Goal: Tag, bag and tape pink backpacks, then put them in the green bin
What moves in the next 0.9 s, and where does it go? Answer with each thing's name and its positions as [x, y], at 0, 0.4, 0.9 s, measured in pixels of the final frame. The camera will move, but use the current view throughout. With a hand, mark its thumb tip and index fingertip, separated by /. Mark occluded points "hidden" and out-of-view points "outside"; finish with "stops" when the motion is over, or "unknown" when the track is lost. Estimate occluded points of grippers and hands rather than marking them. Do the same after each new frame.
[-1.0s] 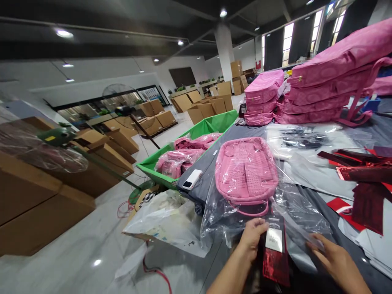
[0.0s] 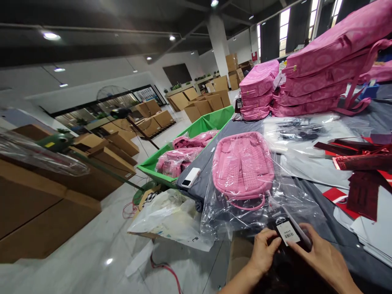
black hang tag with barcode: [287, 232] [290, 228] [292, 225]
right hand: [290, 236]/[294, 230] [291, 239]/[292, 222] [297, 233]/[301, 223]

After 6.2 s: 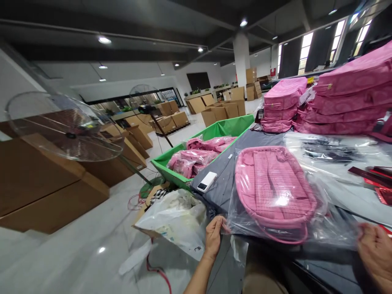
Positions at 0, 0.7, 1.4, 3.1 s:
left hand: [221, 218]/[226, 225] [287, 230]/[280, 223] [278, 214]/[279, 221] [279, 215]/[277, 224]
right hand: [359, 225]/[356, 227] [364, 226]/[358, 229] [366, 224]/[361, 227] outside

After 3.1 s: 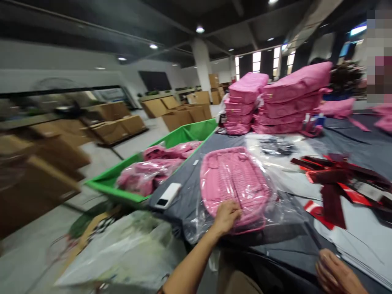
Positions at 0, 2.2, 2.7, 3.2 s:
left hand: [240, 211]/[239, 221] [218, 215]/[213, 217] [217, 213]/[211, 216] [214, 212]/[213, 215]
right hand: [328, 253]/[325, 269] outside outside unknown

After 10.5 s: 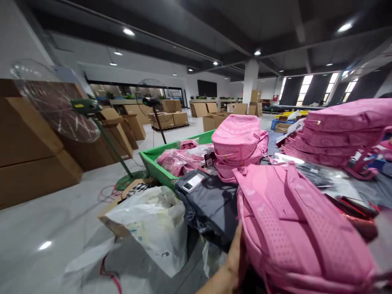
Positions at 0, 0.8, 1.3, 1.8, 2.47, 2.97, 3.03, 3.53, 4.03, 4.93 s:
pink backpack: [294, 225] [277, 227] [275, 210] [269, 203] [274, 215] [277, 207] [277, 207] [275, 197] [281, 194] [277, 229]
left hand: [242, 225]/[254, 221] [233, 222]/[238, 219] [244, 174]/[241, 177] unknown

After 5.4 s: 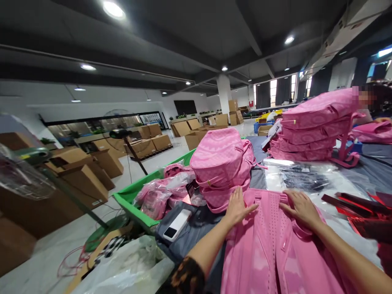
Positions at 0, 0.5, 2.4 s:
pink backpack: [273, 249] [283, 260] [276, 234]
left hand: [259, 206]/[247, 191] [264, 226]/[262, 212] [282, 220]/[281, 202]
right hand: [280, 203]/[281, 194] [293, 229]/[292, 218] [294, 204]/[289, 200]

